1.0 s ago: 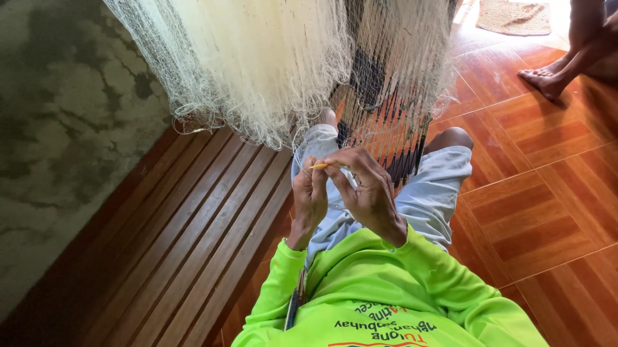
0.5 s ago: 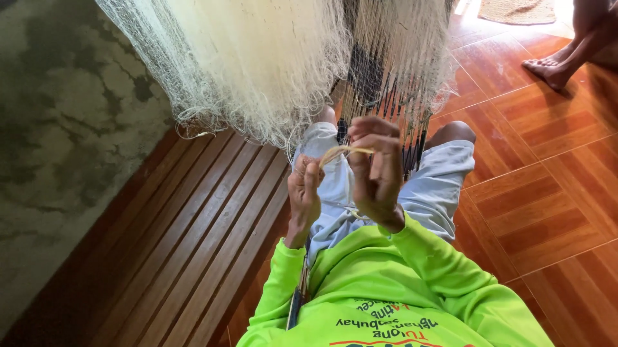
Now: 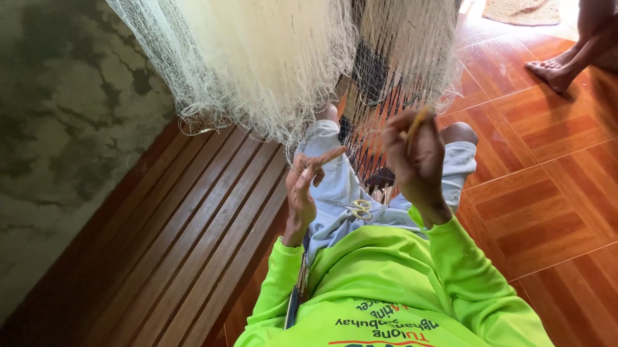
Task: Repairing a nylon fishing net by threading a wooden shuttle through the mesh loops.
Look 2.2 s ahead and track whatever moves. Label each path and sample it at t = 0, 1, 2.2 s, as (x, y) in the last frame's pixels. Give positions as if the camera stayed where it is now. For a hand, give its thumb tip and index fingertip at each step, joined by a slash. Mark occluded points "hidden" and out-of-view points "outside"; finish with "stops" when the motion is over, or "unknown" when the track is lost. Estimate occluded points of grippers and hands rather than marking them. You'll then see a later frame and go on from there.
yellow wooden net shuttle: (415, 125) (378, 153) (350, 207)
left hand: (311, 166)/(335, 150) (319, 163)/(327, 176) (326, 159)/(331, 167)
right hand: (388, 135)/(391, 123) (363, 157)/(356, 162) (341, 204)/(327, 203)

